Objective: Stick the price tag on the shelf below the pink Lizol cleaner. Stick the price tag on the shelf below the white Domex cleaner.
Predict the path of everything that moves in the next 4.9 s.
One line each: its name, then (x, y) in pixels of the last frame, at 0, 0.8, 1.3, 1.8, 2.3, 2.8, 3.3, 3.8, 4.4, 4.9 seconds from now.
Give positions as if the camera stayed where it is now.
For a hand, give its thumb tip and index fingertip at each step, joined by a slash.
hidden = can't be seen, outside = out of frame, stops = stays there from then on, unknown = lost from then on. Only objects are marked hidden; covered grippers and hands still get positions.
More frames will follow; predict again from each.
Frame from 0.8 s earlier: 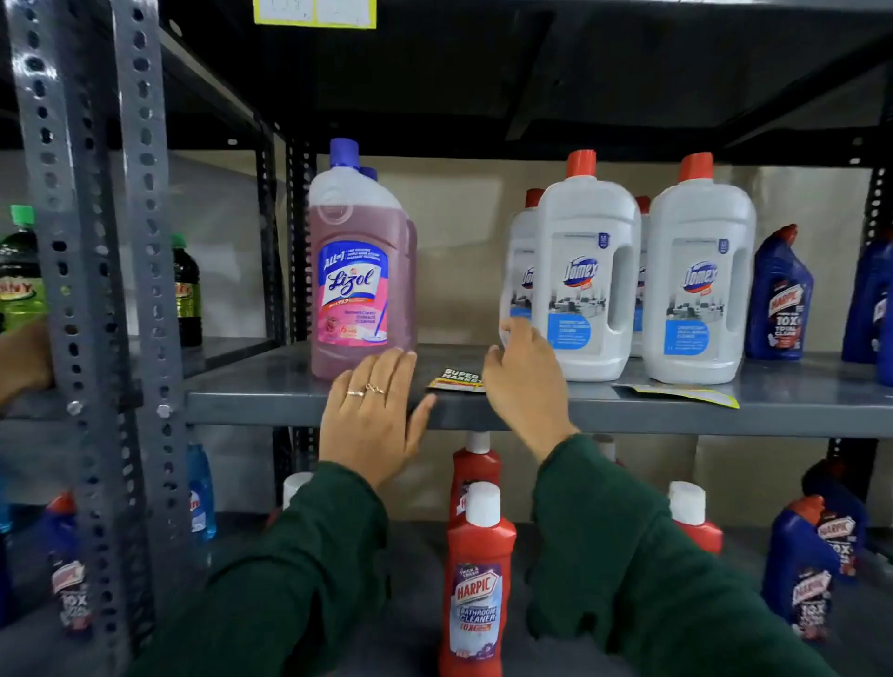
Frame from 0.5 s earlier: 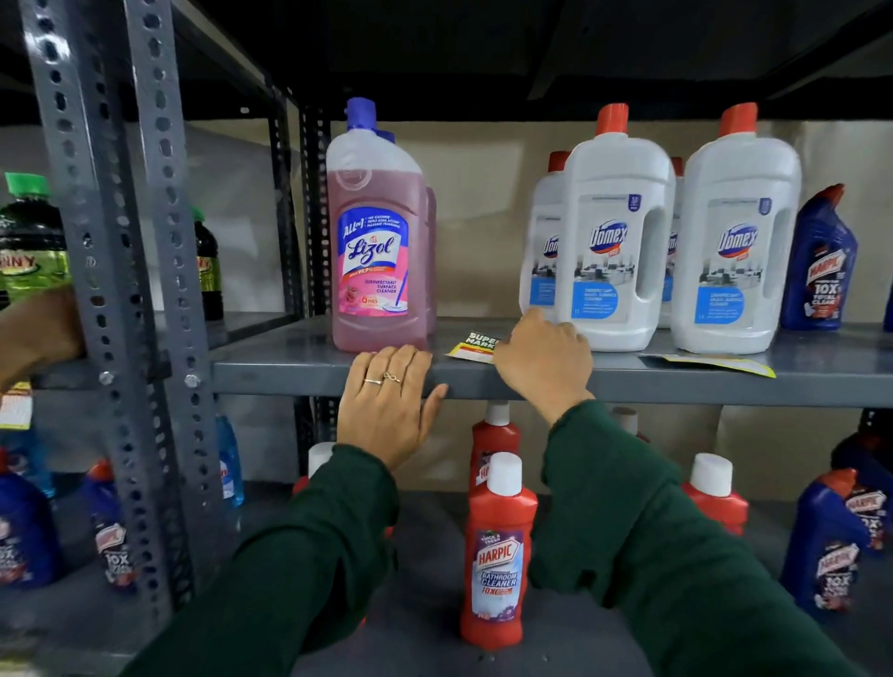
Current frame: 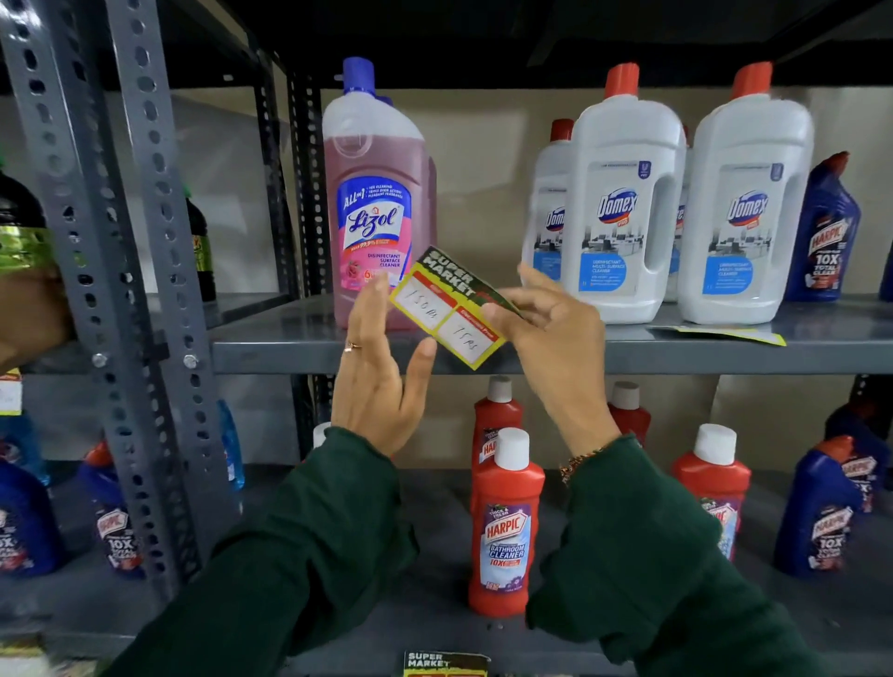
yellow price tag marked 150/75: (453, 307) (395, 391) (391, 403) (385, 378) stops
yellow price tag marked 200/160: (721, 334) (721, 334) (721, 334) (721, 334) (721, 334) (721, 334) (721, 334) (687, 328) (720, 404) (720, 385)
left hand: (429, 330)/(393, 280) (367, 360)/(372, 364) (366, 365)/(366, 374) (361, 336)/(361, 344) (364, 335)/(365, 329) (311, 335)/(336, 312) (564, 307)/(562, 299) (657, 321)/(638, 348) (702, 369)/(698, 375) (702, 348)/(698, 362)
right hand: (486, 308)/(491, 284) (417, 360)/(418, 361) (413, 370)/(422, 376) (408, 343)/(420, 347) (394, 337)/(426, 335) (436, 339)/(437, 326) (680, 288)/(671, 274) (719, 310)/(707, 302) (747, 372)/(749, 373) (741, 349)/(747, 358)

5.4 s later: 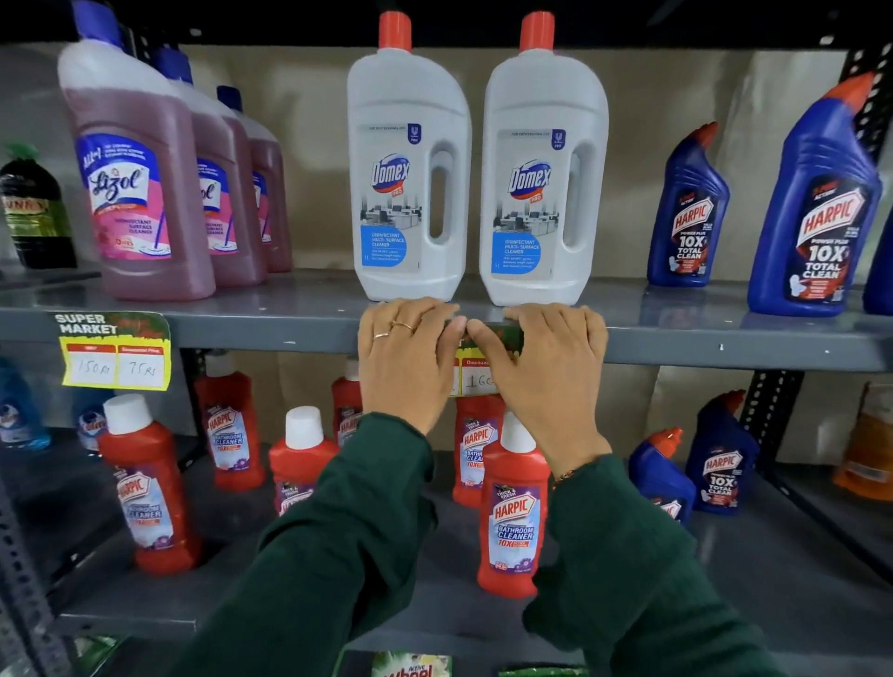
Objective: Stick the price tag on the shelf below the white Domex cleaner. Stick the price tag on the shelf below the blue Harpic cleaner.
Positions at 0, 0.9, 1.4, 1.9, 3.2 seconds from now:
left hand: (453, 319)/(448, 315) (450, 300)/(467, 275) (835, 329)/(798, 323) (864, 317)/(834, 320) outside/(874, 354)
right hand: (478, 321)/(510, 324) (598, 315)/(576, 291) outside outside outside

